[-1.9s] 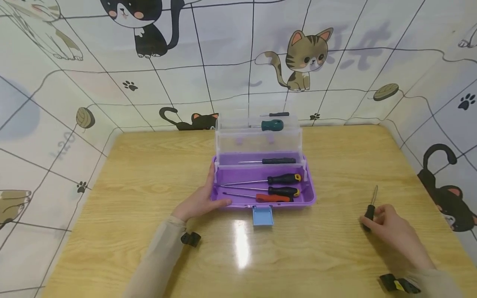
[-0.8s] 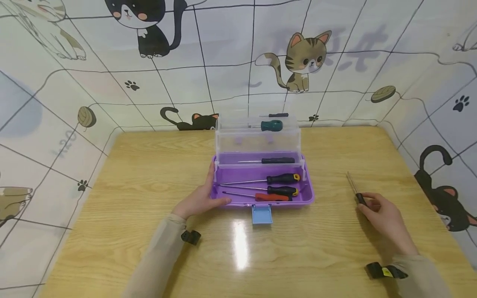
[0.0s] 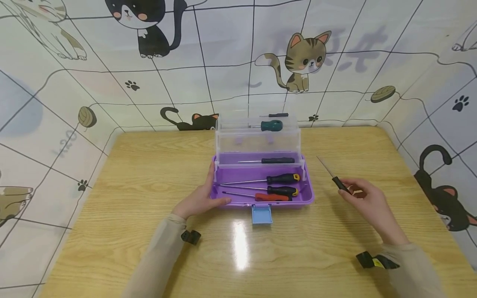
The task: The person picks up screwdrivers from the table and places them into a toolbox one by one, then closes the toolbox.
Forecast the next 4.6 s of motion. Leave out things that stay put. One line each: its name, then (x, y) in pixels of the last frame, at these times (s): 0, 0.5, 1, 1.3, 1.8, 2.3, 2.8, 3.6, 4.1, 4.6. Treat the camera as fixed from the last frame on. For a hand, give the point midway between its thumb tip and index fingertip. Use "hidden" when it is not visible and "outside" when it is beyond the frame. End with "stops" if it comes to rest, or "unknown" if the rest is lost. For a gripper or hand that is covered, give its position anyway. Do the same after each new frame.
black-handled screwdriver: (336, 180) (325, 176) (316, 170) (308, 168) (300, 163) (288, 158) (278, 151) (267, 151) stops
right hand: (343, 186) (331, 181) (322, 176) (316, 173) (308, 168) (296, 162) (287, 155) (275, 151) (275, 148) (282, 151)

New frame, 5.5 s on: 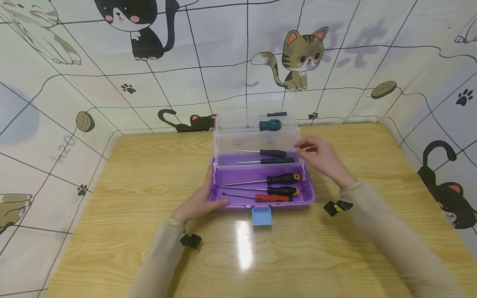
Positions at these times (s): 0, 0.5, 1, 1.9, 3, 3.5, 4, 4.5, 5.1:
right hand: (301, 149) (307, 144) (300, 128) (293, 122) (296, 123) (294, 114) (291, 107) (292, 109) (296, 115)

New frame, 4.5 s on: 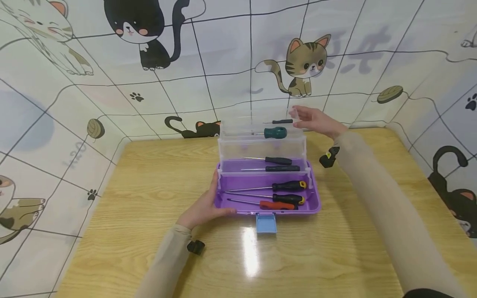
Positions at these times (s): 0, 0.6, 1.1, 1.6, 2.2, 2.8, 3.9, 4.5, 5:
left hand: (229, 189) (229, 189) (228, 189) (229, 190) (229, 190) (229, 190) (214, 121) stops
right hand: (296, 115) (300, 120) (304, 131) (304, 132) (308, 135) (311, 142) (318, 137) (314, 104) (317, 117)

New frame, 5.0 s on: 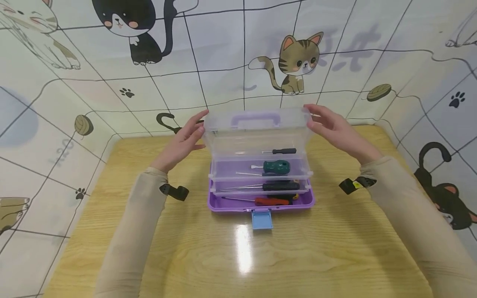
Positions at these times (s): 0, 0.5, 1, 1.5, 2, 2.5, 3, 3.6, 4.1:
left hand: (210, 120) (210, 136) (213, 157) (214, 159) (216, 160) (217, 163) (219, 172) (217, 172) (219, 165)
right hand: (310, 114) (312, 130) (314, 148) (312, 157) (311, 156) (310, 161) (308, 168) (309, 175) (314, 193)

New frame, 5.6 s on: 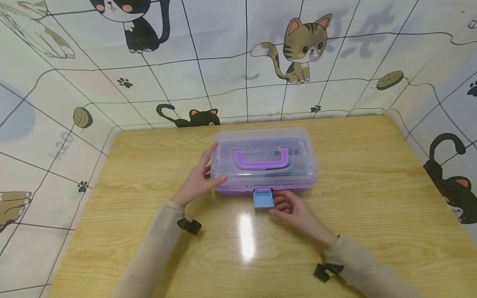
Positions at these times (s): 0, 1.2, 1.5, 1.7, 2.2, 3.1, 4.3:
right hand: (274, 205) (273, 200) (270, 198) (269, 196) (266, 195) (265, 192) (264, 184)

